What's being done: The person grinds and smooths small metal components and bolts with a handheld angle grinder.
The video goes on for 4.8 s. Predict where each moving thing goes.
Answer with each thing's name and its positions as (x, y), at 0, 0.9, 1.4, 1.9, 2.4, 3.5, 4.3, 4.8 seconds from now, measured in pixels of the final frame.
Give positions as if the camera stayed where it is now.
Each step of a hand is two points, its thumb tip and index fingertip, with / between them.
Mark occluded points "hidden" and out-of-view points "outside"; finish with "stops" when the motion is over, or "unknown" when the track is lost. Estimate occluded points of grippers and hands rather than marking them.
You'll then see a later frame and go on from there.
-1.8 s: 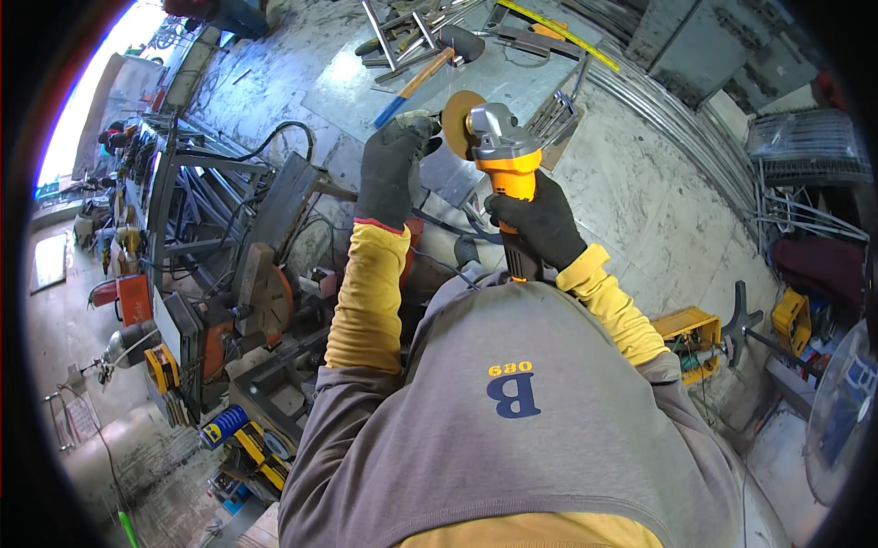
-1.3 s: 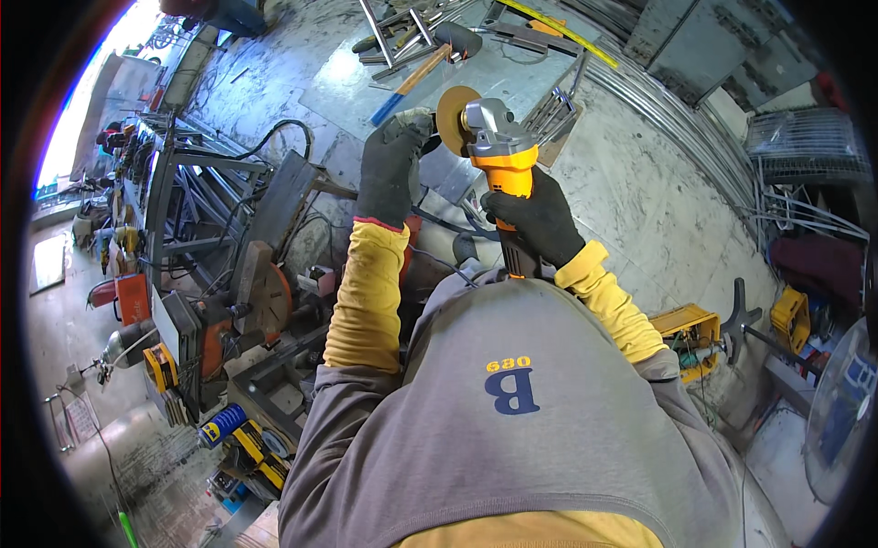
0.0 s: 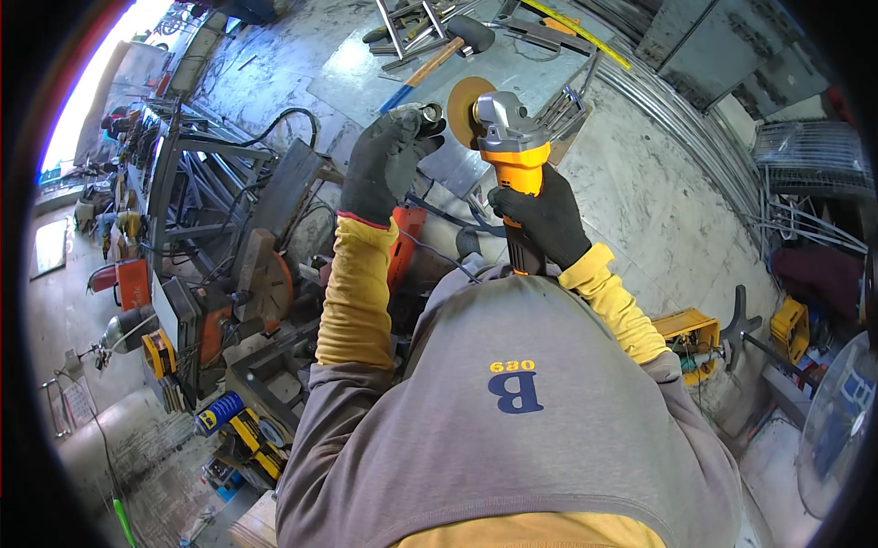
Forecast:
yellow angle grinder: (516, 162) (514, 156) (503, 165) (500, 162) (508, 158) (516, 149) (561, 149) (545, 149)
short metal tube piece: (429, 114) (423, 112) (411, 110) (416, 104) (424, 104) (407, 139) (447, 145) (452, 137)
left hand: (404, 118)/(421, 110) (398, 112)/(415, 107) (390, 108)/(399, 101) (400, 107)/(410, 101) (400, 107)/(413, 102) (393, 140)/(408, 139) (455, 150)/(444, 146) (452, 149)/(444, 135)
right hand: (497, 195)/(506, 177) (493, 190)/(499, 173) (485, 201)/(494, 173) (486, 199)/(488, 180) (491, 192)/(495, 172) (499, 178)/(499, 163) (542, 171)/(537, 167) (527, 172)/(523, 168)

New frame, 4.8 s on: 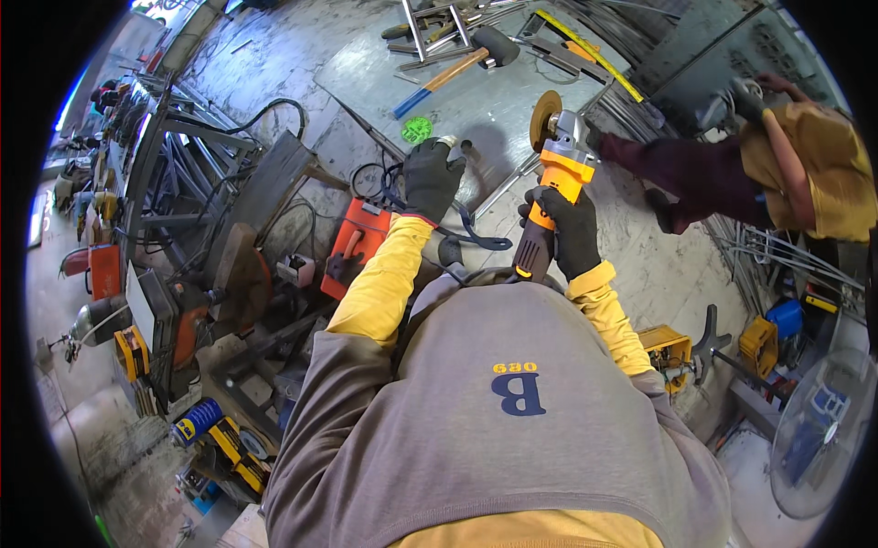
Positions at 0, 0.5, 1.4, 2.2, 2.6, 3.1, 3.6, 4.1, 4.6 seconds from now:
yellow angle grinder: (564, 173) (534, 155) (394, 206) (395, 158) (451, 123) (460, 116) (449, 115) stops
left hand: (462, 159)/(456, 144) (512, 237)/(507, 232) (419, 243)/(418, 220) (412, 194)/(401, 177) (446, 153)/(432, 139) (457, 149)/(437, 130) (454, 144)/(432, 130) (445, 145)/(422, 134) (445, 144)/(424, 132)
right hand: (545, 193)/(538, 188) (513, 173)/(512, 157) (405, 238)/(399, 204) (477, 158)/(480, 142) (567, 194)/(560, 177) (605, 202)/(589, 195) (604, 201)/(593, 190) (622, 220)/(610, 213) (615, 187)/(602, 175)

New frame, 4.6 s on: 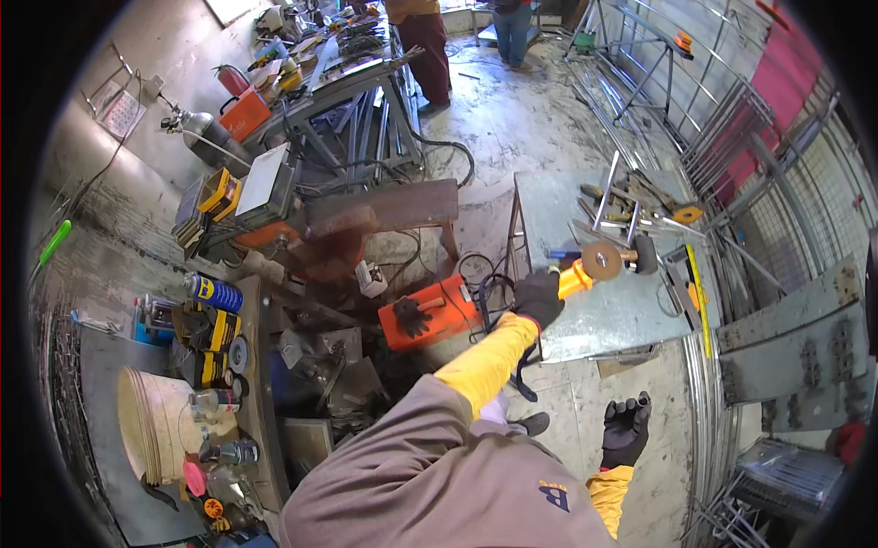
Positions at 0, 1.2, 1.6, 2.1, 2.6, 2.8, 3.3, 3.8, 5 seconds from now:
yellow angle grinder: (576, 278) (581, 284) (567, 283) (560, 281) stops
right hand: (647, 409)/(644, 395) (667, 323)/(660, 316) (645, 307)/(644, 298) (645, 306)/(647, 292) (645, 300)/(647, 291) (644, 296)/(646, 292) (641, 302)/(644, 292) (639, 305)/(640, 292) (646, 298)/(647, 290)

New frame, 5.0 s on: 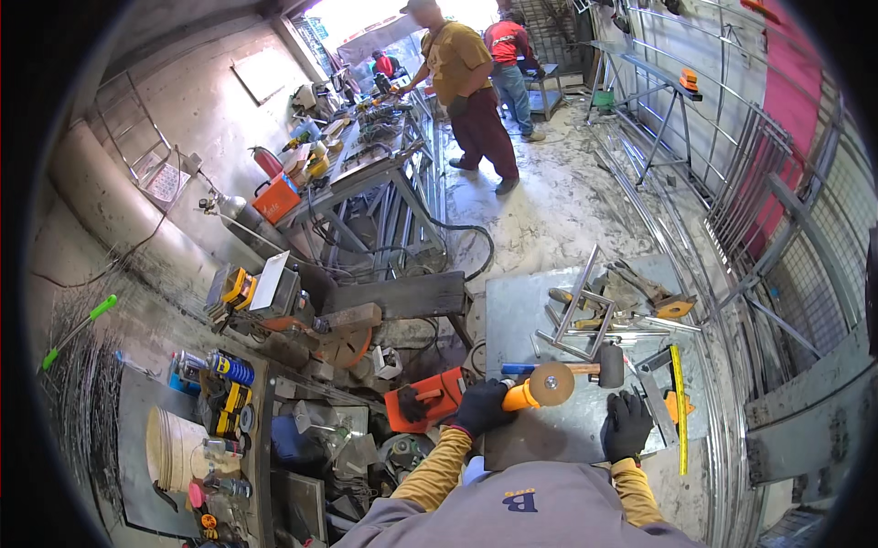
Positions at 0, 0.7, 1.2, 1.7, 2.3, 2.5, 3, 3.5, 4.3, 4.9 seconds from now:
right hand: (616, 408)/(617, 400) (608, 398)/(617, 380) (610, 395)/(617, 377) (623, 389)/(632, 382) (583, 399)/(591, 373) (584, 411)/(594, 385) (569, 412)/(568, 397) (539, 427)/(539, 417) (541, 424)/(542, 422) (549, 421)/(550, 415)

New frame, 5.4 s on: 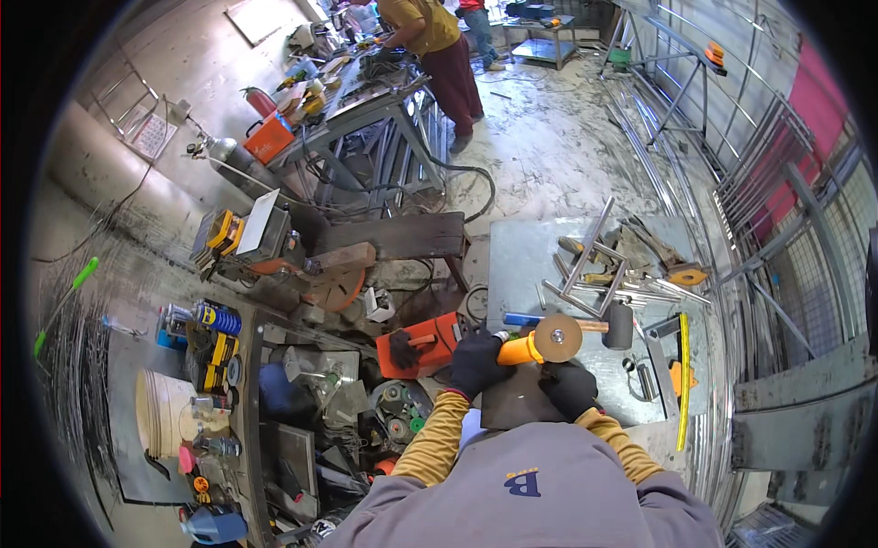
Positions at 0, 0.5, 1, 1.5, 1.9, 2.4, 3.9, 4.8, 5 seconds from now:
yellow angle grinder: (527, 348) (527, 344) (527, 346) (527, 345) (527, 345) (528, 346) (534, 424) (567, 514) (568, 507)
left hand: (512, 364)/(505, 337) (513, 361)/(506, 332) (513, 362)/(506, 335) (512, 363)/(506, 336) (512, 363)/(506, 335) (514, 362)/(508, 335) (482, 452)/(499, 444) (493, 524)/(503, 511) (488, 525)/(498, 510)
right hand: (544, 381)/(546, 369) (550, 381)/(549, 369) (638, 367)/(655, 345) (641, 366)/(651, 346) (624, 363)/(636, 346) (631, 347)/(643, 334) (524, 433)/(520, 405) (554, 512)/(559, 498) (550, 506)/(554, 493)

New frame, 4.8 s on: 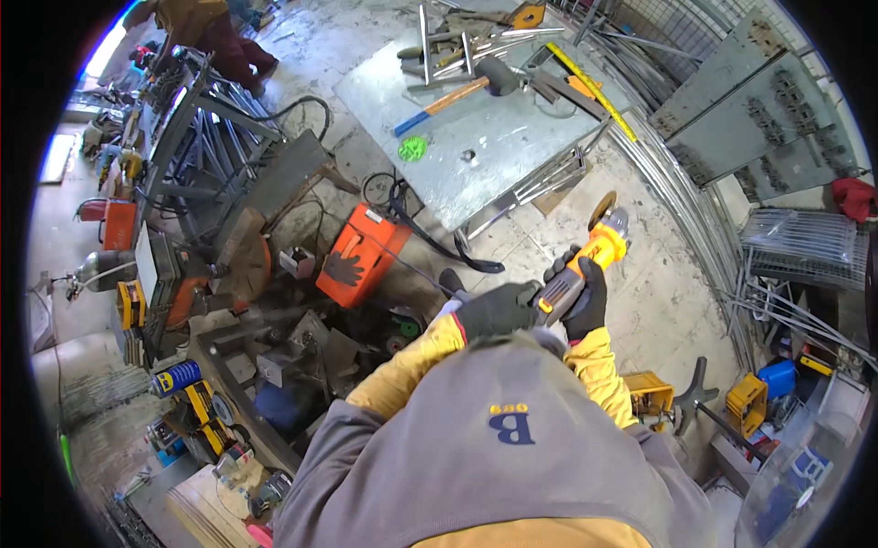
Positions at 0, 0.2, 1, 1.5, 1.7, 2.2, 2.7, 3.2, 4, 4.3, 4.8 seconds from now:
yellow angle grinder: (595, 255) (590, 250) (566, 255) (564, 250) (563, 249) (561, 246) (564, 254) (562, 261) (553, 273) (547, 267) (530, 261)
short metal tube piece: (469, 156) (469, 156) hidden hidden hidden hidden hidden hidden (467, 168) (468, 181) (486, 205)
left hand: (543, 317)/(540, 305) (540, 322)/(535, 306) (478, 165)/(479, 159) (481, 171)/(482, 168) (477, 175)/(480, 167) (473, 172)/(472, 171) (470, 165)/(468, 162) (452, 173)/(452, 171) (465, 166)/(459, 164) (448, 174)/(462, 176) (466, 195)/(480, 196)
right hand: (583, 262)/(575, 250) (575, 263)/(566, 254) (548, 272)/(548, 252) (548, 266)/(546, 249) unknown

